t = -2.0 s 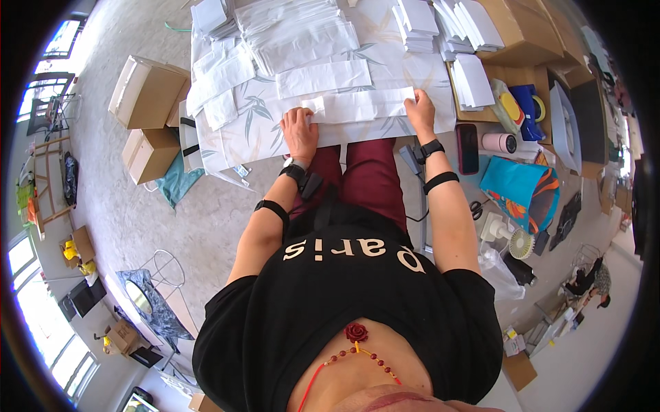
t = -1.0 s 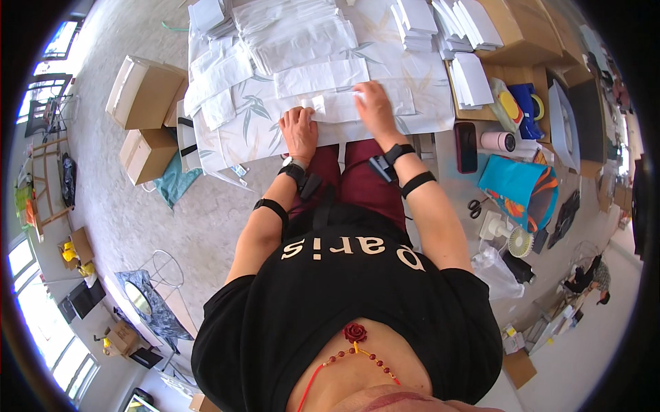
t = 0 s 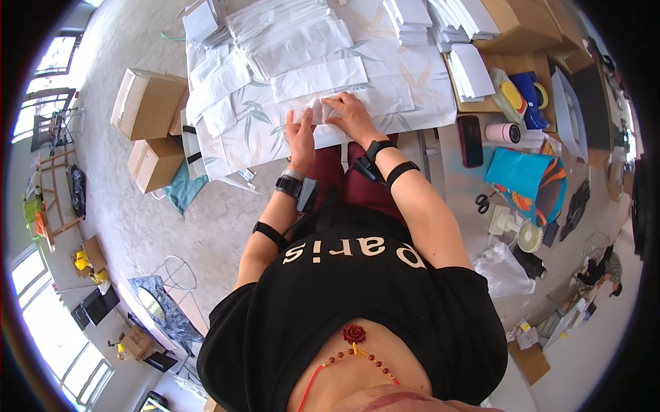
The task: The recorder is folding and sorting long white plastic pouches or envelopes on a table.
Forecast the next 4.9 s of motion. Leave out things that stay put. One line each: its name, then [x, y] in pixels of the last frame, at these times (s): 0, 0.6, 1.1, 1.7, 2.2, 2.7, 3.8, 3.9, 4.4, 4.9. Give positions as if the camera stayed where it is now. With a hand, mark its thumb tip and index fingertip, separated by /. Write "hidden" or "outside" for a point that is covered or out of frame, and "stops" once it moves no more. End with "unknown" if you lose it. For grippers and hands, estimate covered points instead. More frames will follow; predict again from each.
long white plastic pouch: [365, 103] [367, 101] [352, 105] [353, 104] [349, 106] [389, 97] stops
long white plastic pouch: [319, 77] [319, 77] [319, 77] [319, 77] [319, 77] [313, 79] [299, 80] [293, 81] [289, 115] [290, 121]
left hand: [306, 111]/[305, 107] [329, 106]/[324, 97] [314, 101]/[318, 96] [354, 134]/[341, 102] [351, 136]/[339, 103] [348, 83]/[347, 79] [265, 74]/[266, 72] [255, 77]/[254, 73] [324, 104]/[323, 102] [329, 109]/[327, 108]
right hand: [328, 120]/[324, 101] [329, 127]/[339, 93] [364, 106]/[370, 92] [363, 104]/[369, 90] [356, 104]/[355, 95] [348, 112]/[346, 104] [345, 111]/[344, 104] [347, 111]/[345, 104] [347, 109]/[345, 103] [336, 109]/[340, 103]

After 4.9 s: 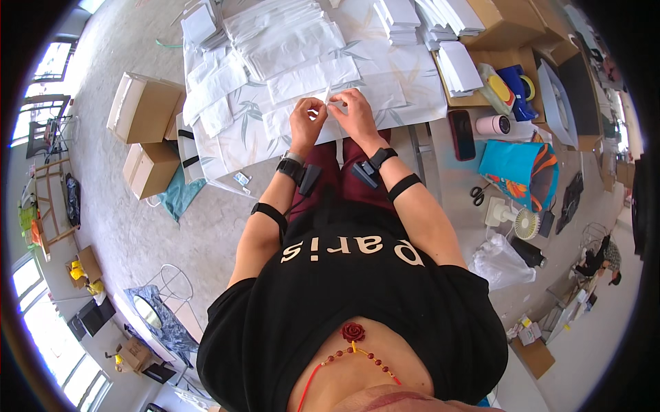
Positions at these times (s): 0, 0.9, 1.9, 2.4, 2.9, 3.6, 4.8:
long white plastic pouch: [286, 119] [283, 119] [282, 119] [293, 117] [304, 112] [305, 107] [302, 101]
left hand: [324, 107]/[322, 106] [323, 105]/[320, 101] [315, 104]/[313, 101] [237, 134]/[232, 138] [275, 125]/[253, 124] [272, 121]/[253, 123] [359, 109]/[357, 91]
right hand: [330, 107]/[334, 100] [328, 107]/[331, 102] [333, 101]/[336, 102] [355, 107]/[358, 108] [359, 109]/[361, 111] [361, 109]/[365, 112] [394, 97]/[401, 96]

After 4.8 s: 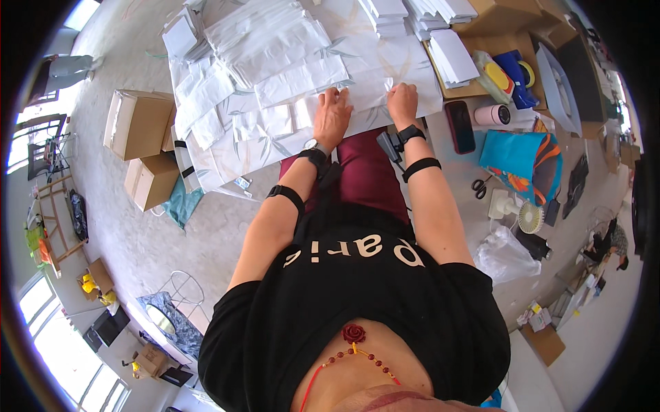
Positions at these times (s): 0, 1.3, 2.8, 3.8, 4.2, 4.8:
long white plastic pouch: [363, 98] [334, 98] [331, 107] [327, 104] hidden hidden
long white plastic pouch: [287, 116] [287, 116] [287, 116] [230, 153] [238, 129] [263, 120]
left hand: [350, 109]/[347, 90] [317, 95]/[319, 103] [310, 109]/[302, 107] [248, 120]/[241, 123] [302, 107]/[295, 102] [297, 123]/[265, 113]
right hand: [387, 92]/[394, 91] [325, 114]/[329, 103] [351, 105]/[346, 91] [346, 99]/[348, 76] [290, 95]/[301, 98] [320, 68]/[325, 65]

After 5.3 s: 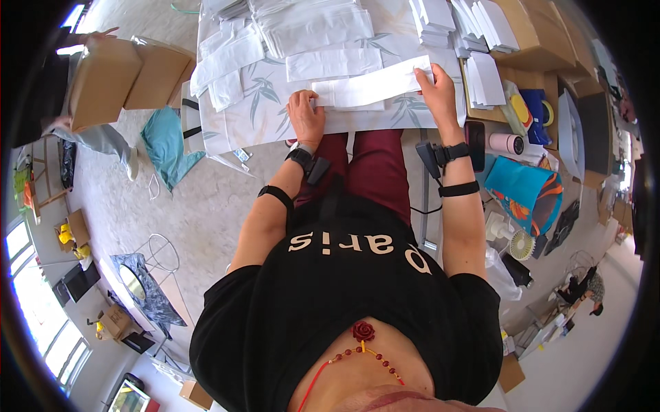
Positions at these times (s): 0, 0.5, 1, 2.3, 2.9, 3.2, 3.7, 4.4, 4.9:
long white plastic pouch: [371, 87] [370, 93] [370, 95] [354, 96] [351, 94] [353, 96] [358, 95] stops
left hand: [316, 105]/[314, 97] [315, 105]/[314, 97] [316, 108]/[315, 98] [305, 96]/[300, 98] [309, 88]/[303, 92] [296, 92]/[298, 96] [308, 86]/[311, 90] [320, 85]/[325, 86] [320, 76]/[331, 82]
right hand: [416, 69]/[418, 69] [419, 87]/[421, 86] [420, 96]/[430, 86] [341, 105]/[338, 85] [338, 107]/[336, 85] [338, 108]/[335, 86] [337, 108]/[335, 86] [336, 110]/[338, 83] [365, 96]/[382, 79]

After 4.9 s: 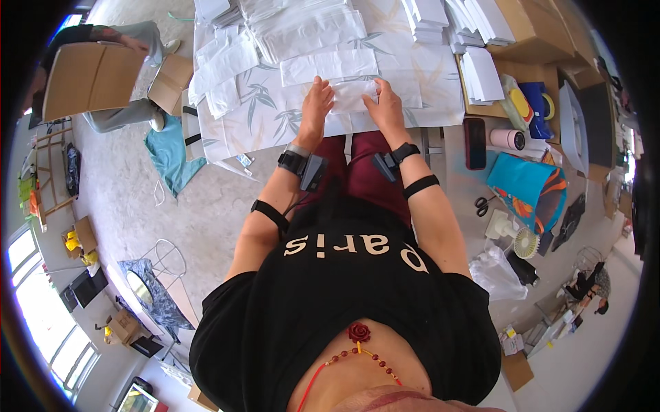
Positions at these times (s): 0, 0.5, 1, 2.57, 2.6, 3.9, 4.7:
long white plastic pouch: [356, 97] [355, 96] [364, 96] [399, 92] stops
long white plastic pouch: [329, 65] [329, 65] [329, 65] [338, 68] [336, 67] [295, 113] [291, 113]
left hand: [313, 79]/[326, 84] [327, 99]/[321, 84] [357, 125]/[348, 92] [348, 61]/[346, 58] [343, 60]/[342, 57] [339, 96]/[338, 91] [321, 96]/[317, 93]
right hand: [361, 98]/[377, 80] [370, 92]/[377, 78] [380, 91]/[386, 80] [356, 101]/[356, 100] [357, 101]/[357, 100] [347, 100]/[350, 97] [348, 102]/[350, 102]

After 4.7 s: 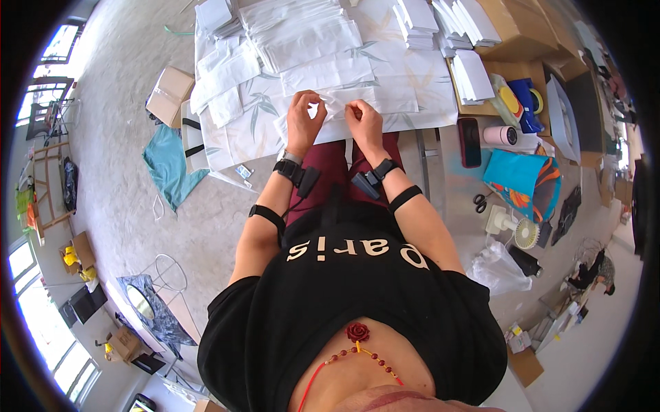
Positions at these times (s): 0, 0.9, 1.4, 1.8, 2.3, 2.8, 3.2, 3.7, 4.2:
long white plastic pouch: [294, 121] [291, 122] [292, 121] [291, 121] [313, 110] [315, 99] [306, 106] [315, 114] [321, 111]
left hand: [322, 103]/[318, 100] [326, 105]/[322, 95] [323, 99]/[318, 90] [325, 108]/[317, 92] [316, 109]/[307, 92] [317, 105]/[308, 88] [272, 114]/[259, 102] [286, 127]/[253, 118] [290, 127]/[267, 110]
right hand: [348, 108]/[349, 108] [334, 99]/[336, 95] [331, 112]/[336, 99] [331, 111]/[335, 99] [329, 109]/[324, 103] [329, 104]/[333, 102] [345, 103]/[344, 102] [360, 109]/[364, 107] [365, 109]/[364, 112]

